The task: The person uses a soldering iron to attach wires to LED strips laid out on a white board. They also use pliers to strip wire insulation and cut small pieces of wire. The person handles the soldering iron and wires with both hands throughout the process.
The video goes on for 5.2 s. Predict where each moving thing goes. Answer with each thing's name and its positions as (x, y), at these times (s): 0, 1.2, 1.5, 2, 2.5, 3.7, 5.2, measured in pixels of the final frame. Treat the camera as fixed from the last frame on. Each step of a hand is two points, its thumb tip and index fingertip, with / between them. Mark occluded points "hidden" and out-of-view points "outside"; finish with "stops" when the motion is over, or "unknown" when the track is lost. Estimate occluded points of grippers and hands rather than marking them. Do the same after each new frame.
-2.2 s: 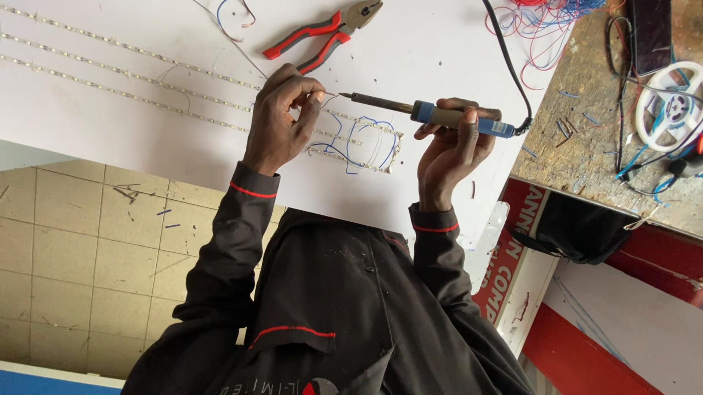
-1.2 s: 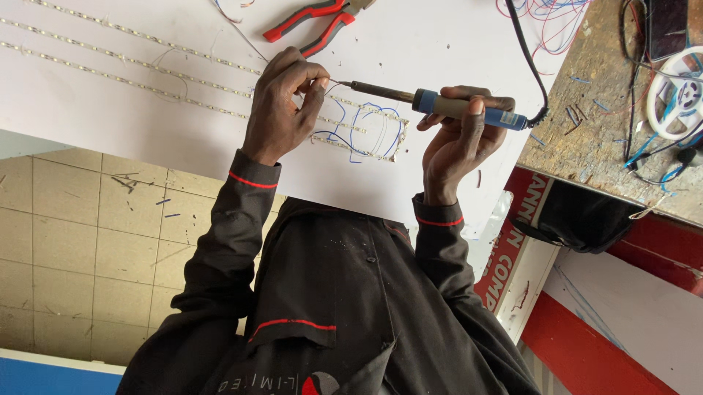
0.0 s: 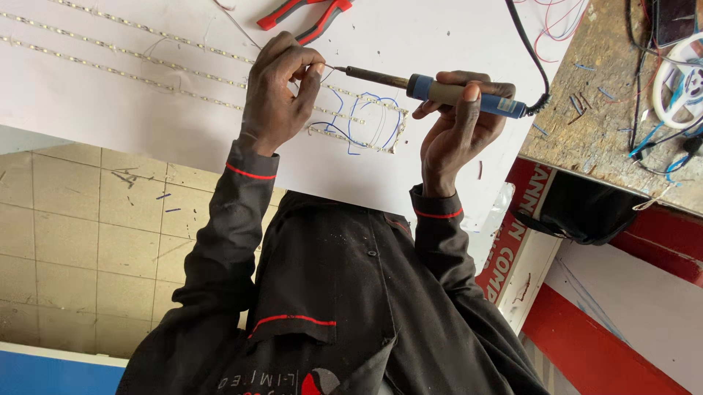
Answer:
blue soldering iron: (428, 89) (426, 89) (448, 83) (498, 54) (544, 51) (528, 95) (542, 98)
right hand: (474, 87)/(463, 91) (472, 88)/(463, 90) (503, 79)/(488, 80) (572, 26)/(542, 38) (536, 37)/(538, 34) (516, 96)/(521, 67) (585, 124)/(580, 120)

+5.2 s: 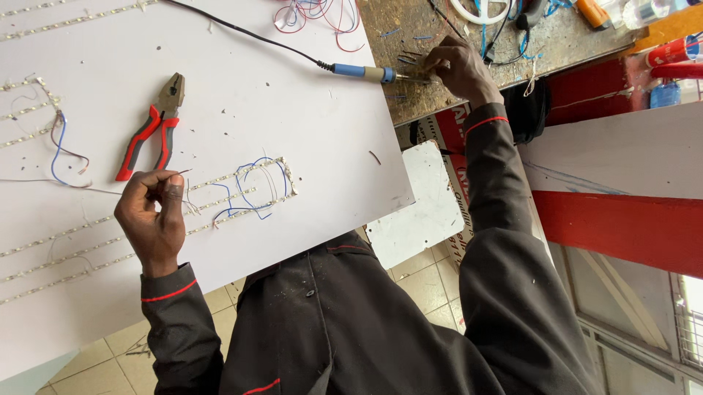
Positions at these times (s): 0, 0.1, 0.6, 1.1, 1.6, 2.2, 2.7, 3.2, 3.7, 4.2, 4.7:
red-handled pliers: (158, 123) (158, 123) (158, 123) (158, 123) (143, 110) (157, 57) (170, 78) (160, 128) (158, 136) (159, 144) (168, 146)
short black wire piece: (182, 171) (182, 170) (187, 152) (119, 152) (103, 131) (104, 127) (123, 123) (124, 117) (126, 125) (125, 136) (129, 141)
left hand: (173, 179)/(175, 180) (174, 177)/(177, 179) (176, 158)/(181, 159) (110, 158)/(113, 154) (102, 136)/(107, 137) (106, 136)/(112, 141) (119, 131)/(124, 124) (120, 129)/(115, 121) (123, 135)/(124, 131) (123, 147)/(130, 145) (129, 155)/(135, 151)
right hand: (432, 66)/(425, 66) (431, 66)/(426, 68) outside (171, 152)/(135, 123) (159, 128)/(155, 97) (185, 75)/(166, 59) (181, 132)/(150, 95) (172, 173)/(164, 170) (174, 180)/(170, 170) (183, 179)/(178, 174) (193, 180)/(179, 163)

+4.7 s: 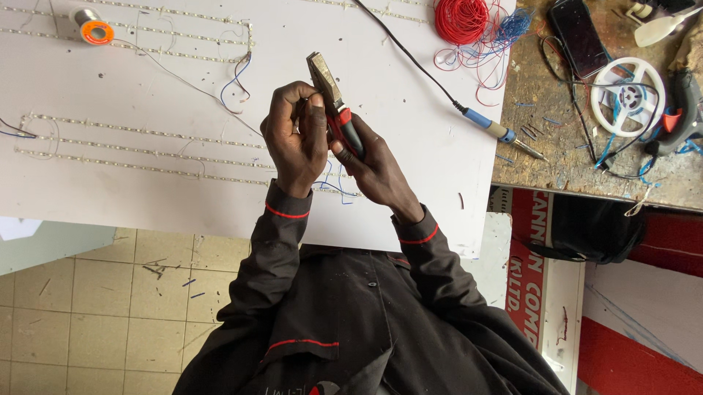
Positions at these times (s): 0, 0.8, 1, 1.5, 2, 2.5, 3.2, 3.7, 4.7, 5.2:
blue soldering iron: (502, 133) (502, 133) (502, 133) (502, 133) (502, 133) (509, 121) (437, 140) (416, 152) (411, 152) (410, 152)
red-handled pliers: (337, 110) (356, 121) (359, 121) (370, 81) (362, 64) (362, 64) hidden hidden hidden hidden
short black wire piece: (319, 93) (342, 108) (345, 107) (333, 102) (338, 108) (371, 136) (354, 189) (353, 195) stops
left hand: (313, 103)/(316, 102) (333, 113)/(340, 108) (336, 110)/(342, 107) (324, 109)/(330, 105) (336, 112)/(338, 118) (363, 131)/(367, 135) (347, 186)/(349, 191) (344, 194)/(347, 196) (338, 200)/(343, 199) (339, 201)/(343, 198)
right hand: (333, 144)/(328, 127) (351, 143)/(346, 116) (353, 144)/(347, 122) (370, 118)/(375, 89) (392, 93)/(399, 70) (499, 117)/(502, 115) (451, 127)/(453, 128) (432, 140)/(431, 142) (424, 143)/(424, 147) (423, 143)/(422, 147)

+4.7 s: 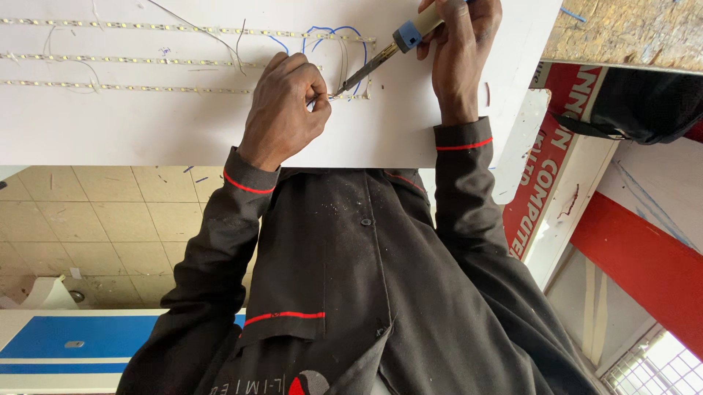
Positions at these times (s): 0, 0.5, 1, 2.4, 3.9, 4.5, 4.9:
blue soldering iron: (413, 32) (412, 31) (413, 31) (416, 31) (431, 37) (442, 31) outside
short black wire piece: (325, 97) (326, 98) (326, 97) (326, 97) (297, 85) stops
strand of solder wire: (192, 25) (192, 25) (192, 25) (192, 25) (192, 25) (82, 7) outside
left hand: (310, 102)/(316, 102) (312, 103)/(316, 101) (313, 103)/(316, 102) (313, 102)/(314, 101) (263, 69)/(277, 55) (181, 71)/(192, 60) (72, 101)/(73, 83)
right hand: outside/(440, 5) outside/(437, 6) outside/(440, 4) outside/(447, 5) outside outside outside

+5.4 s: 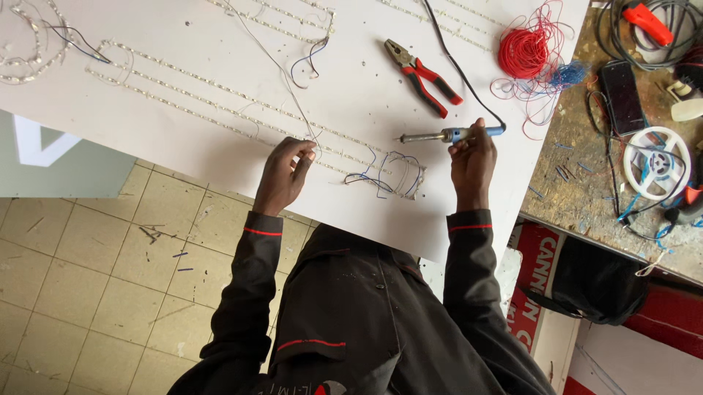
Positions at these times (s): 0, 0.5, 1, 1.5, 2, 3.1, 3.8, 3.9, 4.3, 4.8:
blue soldering iron: (455, 135) (460, 146) (453, 150) (454, 147) (457, 151) (422, 139) (404, 148) (418, 149) (410, 138) (397, 153)
thin white wire: hidden hidden hidden hidden (270, 143) (305, 141) (306, 139) (308, 139) (316, 139) (295, 143)
left hand: (313, 154)/(314, 145) (318, 162)/(329, 157) (349, 177)/(364, 166) (332, 175)/(344, 173) (255, 142)/(267, 142) (300, 148)/(293, 143) (313, 143)/(296, 137) (313, 148)/(297, 136) (320, 151)/(302, 142) (292, 145)/(292, 138)
right hand: (477, 122)/(472, 125) (485, 132)/(471, 130) (482, 139)/(468, 137) (483, 139)/(471, 137) (482, 146)/(474, 148) (444, 131)/(444, 132) (430, 143)/(423, 145) (442, 145)/(432, 146) (434, 138)/(424, 141) (425, 145)/(420, 150)

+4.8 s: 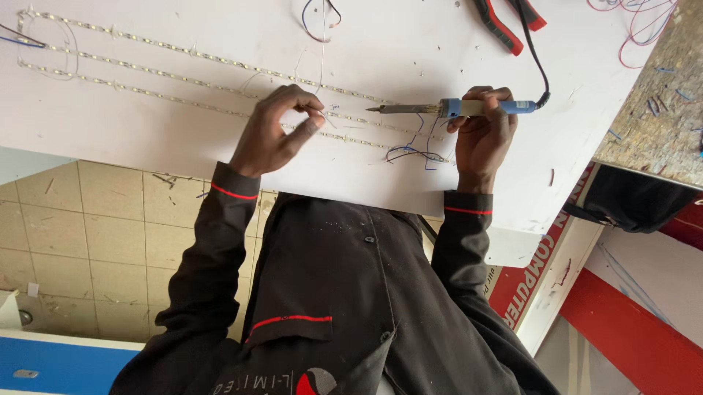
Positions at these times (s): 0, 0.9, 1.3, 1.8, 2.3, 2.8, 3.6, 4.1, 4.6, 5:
blue soldering iron: (455, 108) (416, 128) stops
left hand: (323, 123)/(322, 113) (309, 112)/(304, 117) (309, 113)/(302, 117) (309, 115)/(302, 117) (310, 114)/(302, 117) (310, 112)/(302, 116) (311, 113)/(305, 115) stops
right hand: (495, 98)/(486, 101) (437, 126)/(438, 132) (436, 127)/(436, 134) (436, 128)/(435, 135) (436, 124)/(435, 133) (440, 120)/(438, 131) stops

